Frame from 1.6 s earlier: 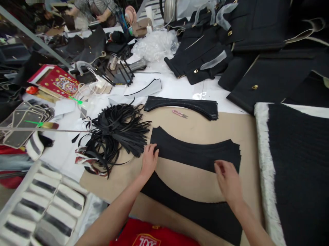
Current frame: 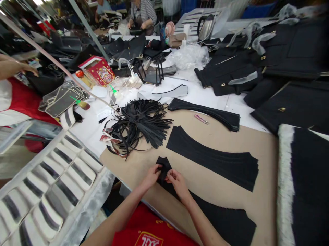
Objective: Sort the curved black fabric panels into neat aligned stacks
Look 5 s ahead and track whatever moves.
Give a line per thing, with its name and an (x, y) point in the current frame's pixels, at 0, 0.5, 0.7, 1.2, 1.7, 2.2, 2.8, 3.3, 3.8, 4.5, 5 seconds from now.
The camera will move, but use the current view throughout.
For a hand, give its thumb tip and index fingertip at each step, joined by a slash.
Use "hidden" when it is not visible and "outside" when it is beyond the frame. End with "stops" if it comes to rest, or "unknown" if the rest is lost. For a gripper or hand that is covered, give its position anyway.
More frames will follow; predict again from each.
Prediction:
curved black fabric panel: (205, 213) (228, 214) (240, 215) (281, 216) (217, 195) (201, 196) (214, 166) (213, 163) (208, 162) (207, 162) (211, 165)
left hand: (161, 172)/(163, 169) (165, 174)/(164, 163) (168, 177)/(167, 167) (241, 212)/(228, 201) (188, 190)/(181, 179) (170, 176)/(171, 177) (180, 149)/(176, 149) (181, 144)/(176, 144) (175, 143)/(171, 145) (174, 143)/(170, 145) (172, 144)/(169, 144)

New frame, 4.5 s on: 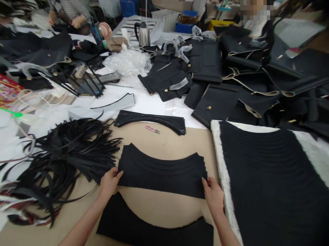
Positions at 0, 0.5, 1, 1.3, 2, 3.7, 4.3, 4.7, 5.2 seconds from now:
small fanned stack of curved black panels: (162, 167) (162, 167) (162, 167) (162, 167) (170, 171) outside outside outside outside
curved black fabric panel: (161, 183) (167, 184) (168, 183) (164, 182) (169, 185) outside outside outside outside
left hand: (125, 171)/(119, 176) (123, 172)/(118, 175) (122, 169)/(119, 168) (128, 159)/(122, 157) (129, 160)/(126, 158) (204, 214)/(193, 198) outside outside outside
right hand: (207, 180)/(208, 183) (204, 179)/(208, 181) (205, 178)/(211, 177) (208, 171)/(212, 166) (203, 165)/(207, 160) outside outside outside outside

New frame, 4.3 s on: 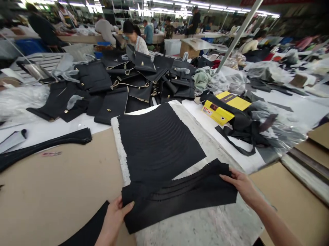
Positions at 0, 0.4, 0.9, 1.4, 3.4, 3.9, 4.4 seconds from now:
small fanned stack of curved black panels: (179, 191) (174, 181) (176, 172) (178, 168) (177, 165) (175, 169) (174, 169)
curved black fabric panel: (182, 206) (181, 196) (181, 187) (183, 185) (182, 183) (181, 186) (181, 186)
left hand: (135, 202)/(134, 193) (136, 194)/(135, 188) (143, 188)/(139, 187) (140, 193)/(134, 190) (144, 188)/(133, 186) unknown
right hand: (220, 174)/(218, 170) (212, 161)/(211, 158) (200, 152)/(205, 153) (209, 155)/(211, 155) (201, 149)/(200, 146) (201, 149)/(200, 144) (200, 148)/(201, 143)

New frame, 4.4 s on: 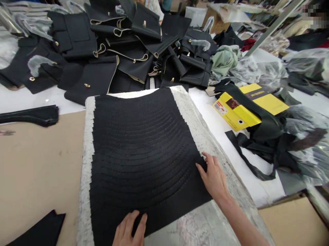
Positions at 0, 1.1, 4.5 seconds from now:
small fanned stack of curved black panels: (150, 191) (157, 196) hidden
curved black fabric panel: (156, 215) (161, 219) hidden
right hand: (200, 162)/(203, 154) (180, 188)/(176, 184) (65, 228)/(87, 208)

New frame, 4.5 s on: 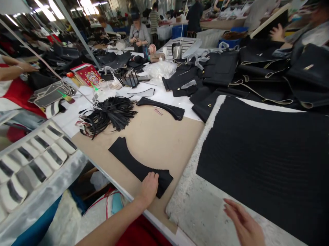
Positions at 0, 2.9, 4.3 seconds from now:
curved black fabric panel: (137, 167) (155, 133) (152, 132)
left hand: (155, 181)/(158, 182) (142, 123)/(141, 118) (104, 140)/(106, 141)
right hand: (215, 204)/(214, 199) (180, 137)/(187, 138) unknown

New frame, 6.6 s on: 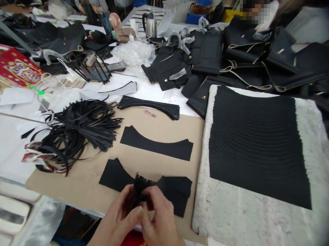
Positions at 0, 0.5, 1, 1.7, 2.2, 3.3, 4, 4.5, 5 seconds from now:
curved black fabric panel: (157, 187) (134, 194) (131, 193) (134, 185) (155, 166) (158, 151) (159, 152) (155, 151) (160, 153)
right hand: (144, 203)/(139, 201) (171, 183)/(171, 175) (185, 202)/(187, 207) (183, 190)/(186, 198) (197, 165)/(199, 170) (187, 148)/(193, 146) (187, 150)/(188, 150) stops

